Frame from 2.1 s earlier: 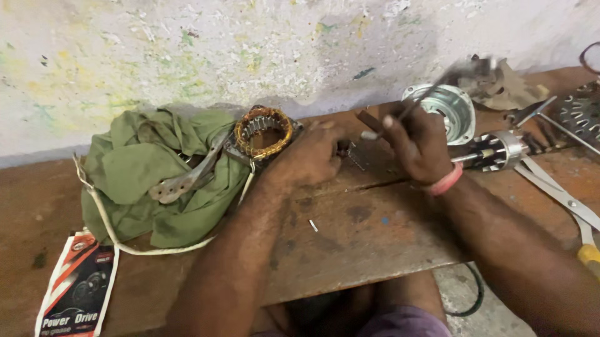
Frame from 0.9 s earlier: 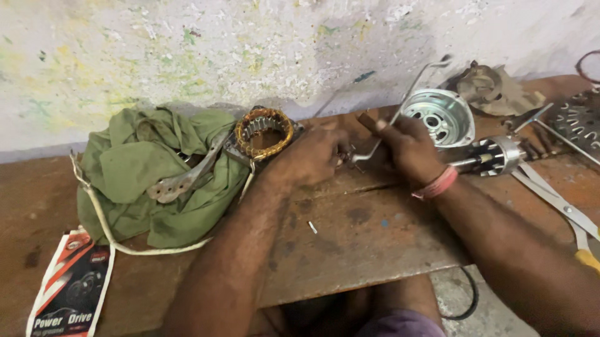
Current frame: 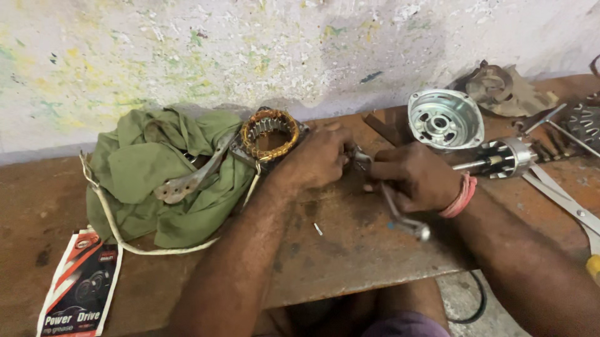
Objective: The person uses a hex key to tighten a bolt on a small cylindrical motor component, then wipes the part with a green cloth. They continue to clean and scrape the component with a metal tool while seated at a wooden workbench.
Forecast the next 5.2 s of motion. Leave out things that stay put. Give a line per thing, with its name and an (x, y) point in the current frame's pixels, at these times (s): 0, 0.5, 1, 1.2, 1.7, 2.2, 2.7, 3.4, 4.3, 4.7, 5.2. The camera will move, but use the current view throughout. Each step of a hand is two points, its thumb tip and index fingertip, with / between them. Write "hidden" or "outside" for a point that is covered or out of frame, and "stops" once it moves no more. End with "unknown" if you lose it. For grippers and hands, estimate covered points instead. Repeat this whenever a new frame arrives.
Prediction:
silver offset ring spanner: (388, 197) (366, 216) (366, 214) (364, 213) (403, 114) (384, 179) (361, 193) (409, 118) (377, 132) (345, 204) (408, 87)
small dark motor component with bolt: (350, 153) (351, 152) (351, 149) (350, 149) (350, 149) (349, 146) (351, 147) (350, 145) (355, 141) stops
left hand: (342, 161)/(350, 148) (341, 157)/(348, 149) (342, 156)/(349, 147) (341, 154)/(348, 145) (342, 157)/(352, 141) (338, 154)/(344, 141) (335, 157)/(346, 145) (347, 125)/(346, 121) (354, 130)/(368, 122) (351, 128)/(359, 119) (355, 132)/(362, 123)
right hand: (379, 184)/(377, 181) (373, 205)/(372, 193) (369, 202)/(371, 191) (369, 200)/(364, 189) (372, 148)/(371, 152) (377, 172)/(375, 167) (360, 181)/(365, 173) (368, 143)/(368, 143) (364, 142)/(364, 144) (359, 200)/(362, 189) (394, 117)/(396, 126)

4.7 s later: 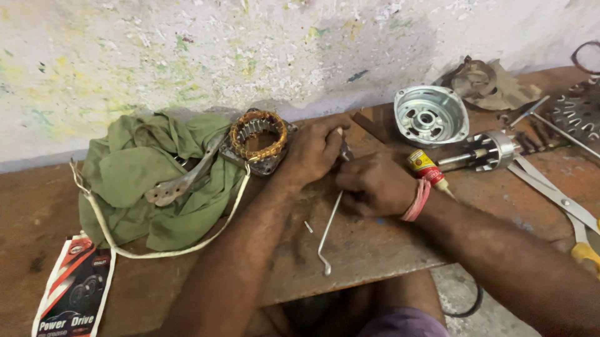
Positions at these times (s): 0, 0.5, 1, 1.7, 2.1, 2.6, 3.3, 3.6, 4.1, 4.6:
silver offset ring spanner: (336, 206) (393, 90) (364, 134) (367, 131) (383, 109) (407, 142) (367, 196) (381, 146) (332, 213) (333, 205)
left hand: (339, 131)/(347, 122) (343, 134)/(350, 126) (345, 166)/(349, 139) (347, 163)/(347, 129) (342, 166)/(342, 138) (335, 160)/(338, 141) (338, 161)/(346, 136) (332, 161)/(343, 147) stops
right hand: (349, 201)/(352, 191) (381, 119)/(383, 128) (363, 150)/(363, 125) (365, 142)/(364, 118) (372, 138)/(371, 137) (384, 147)/(382, 151) (368, 192)/(353, 186) (365, 148)/(365, 149) (348, 208)/(355, 199) (345, 191)/(346, 188)

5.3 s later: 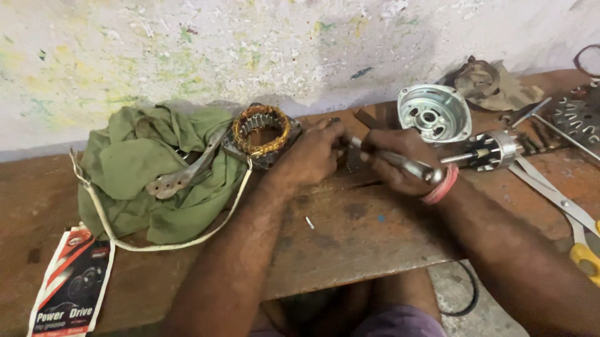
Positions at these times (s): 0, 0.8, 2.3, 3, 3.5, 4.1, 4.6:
silver offset ring spanner: (392, 159) (357, 210) (410, 149) (400, 95) (394, 95) (388, 101) (404, 156)
left hand: (335, 154)/(345, 135) (337, 153)/(348, 135) (337, 157)/(343, 137) (339, 156)/(354, 126) (334, 156)/(345, 141) (339, 158)/(344, 146) (336, 157)/(344, 137)
right hand: (371, 158)/(374, 155) (365, 196)/(371, 185) (381, 159)/(382, 162) (370, 126)/(370, 136) (366, 122)/(362, 132) (366, 123)/(365, 134) (375, 165)/(372, 162)

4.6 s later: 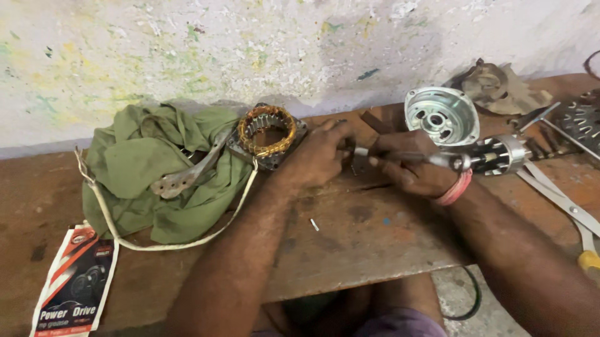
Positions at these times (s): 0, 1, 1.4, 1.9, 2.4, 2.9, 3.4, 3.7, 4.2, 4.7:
silver offset ring spanner: (409, 156) (376, 173) (407, 97) (367, 163) (381, 129) (400, 142) (394, 153) (408, 94) (353, 190) (372, 154)
left hand: (340, 156)/(348, 137) (336, 159)/(349, 142) (347, 157)/(354, 140) (340, 156)/(352, 137) (345, 152)/(354, 133) (344, 160)/(357, 132) (346, 160)/(355, 126) (356, 161)/(352, 132) (350, 160)/(346, 133) (343, 161)/(348, 136)
right hand: (380, 164)/(377, 162) (371, 169)/(366, 163) (380, 127)/(379, 127) (359, 161)/(368, 162) (364, 140)/(363, 147) (378, 154)/(380, 157) (370, 159)/(368, 153) (385, 110)/(380, 131) (350, 180)/(355, 170) (357, 152)/(357, 145)

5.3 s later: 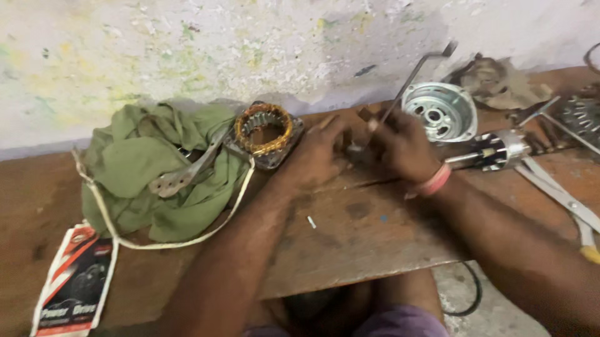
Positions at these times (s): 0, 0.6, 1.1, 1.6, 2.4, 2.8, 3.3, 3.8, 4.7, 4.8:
silver offset ring spanner: (401, 94) (337, 195) (436, 96) (375, 192) (393, 95) (338, 199) (354, 188) (397, 105) (402, 142) (376, 166)
left hand: (349, 161)/(350, 119) (348, 159)/(349, 127) (350, 162)/(349, 117) (342, 157)/(346, 129) (351, 163)/(351, 125) (337, 155)/(347, 121) (347, 163)/(347, 125) (347, 158)/(349, 133) (348, 156)/(347, 126) (347, 154)/(346, 132)
right hand: (368, 122)/(368, 126) (343, 183)/(348, 173) (386, 124)/(389, 133) (376, 181)/(368, 171) (376, 102)/(373, 123) (352, 188)/(351, 180) (351, 174)/(356, 167) (372, 137)/(363, 132) (377, 148)/(374, 146) (369, 165)/(368, 160)

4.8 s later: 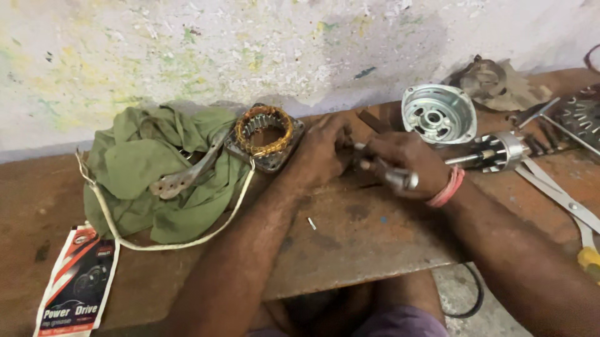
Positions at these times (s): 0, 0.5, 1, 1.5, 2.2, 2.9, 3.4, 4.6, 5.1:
silver offset ring spanner: (380, 164) (375, 201) (353, 197) (408, 92) (353, 202) (437, 105) (411, 100) (406, 102) (342, 207)
left hand: (350, 152)/(349, 130) (354, 156)/(353, 129) (350, 152)/(354, 123) (355, 162)/(352, 127) (341, 157)/(343, 130) (357, 162)/(349, 129) (349, 164)/(349, 122) (351, 165)/(346, 117) (347, 157)/(347, 128)
right hand: (372, 163)/(371, 157) (380, 196)/(359, 185) (358, 195)/(359, 175) (373, 121)/(376, 131) (353, 192)/(350, 180) (411, 105)/(402, 129) (388, 105)/(381, 119) (384, 110)/(380, 129) (353, 206)/(344, 193)

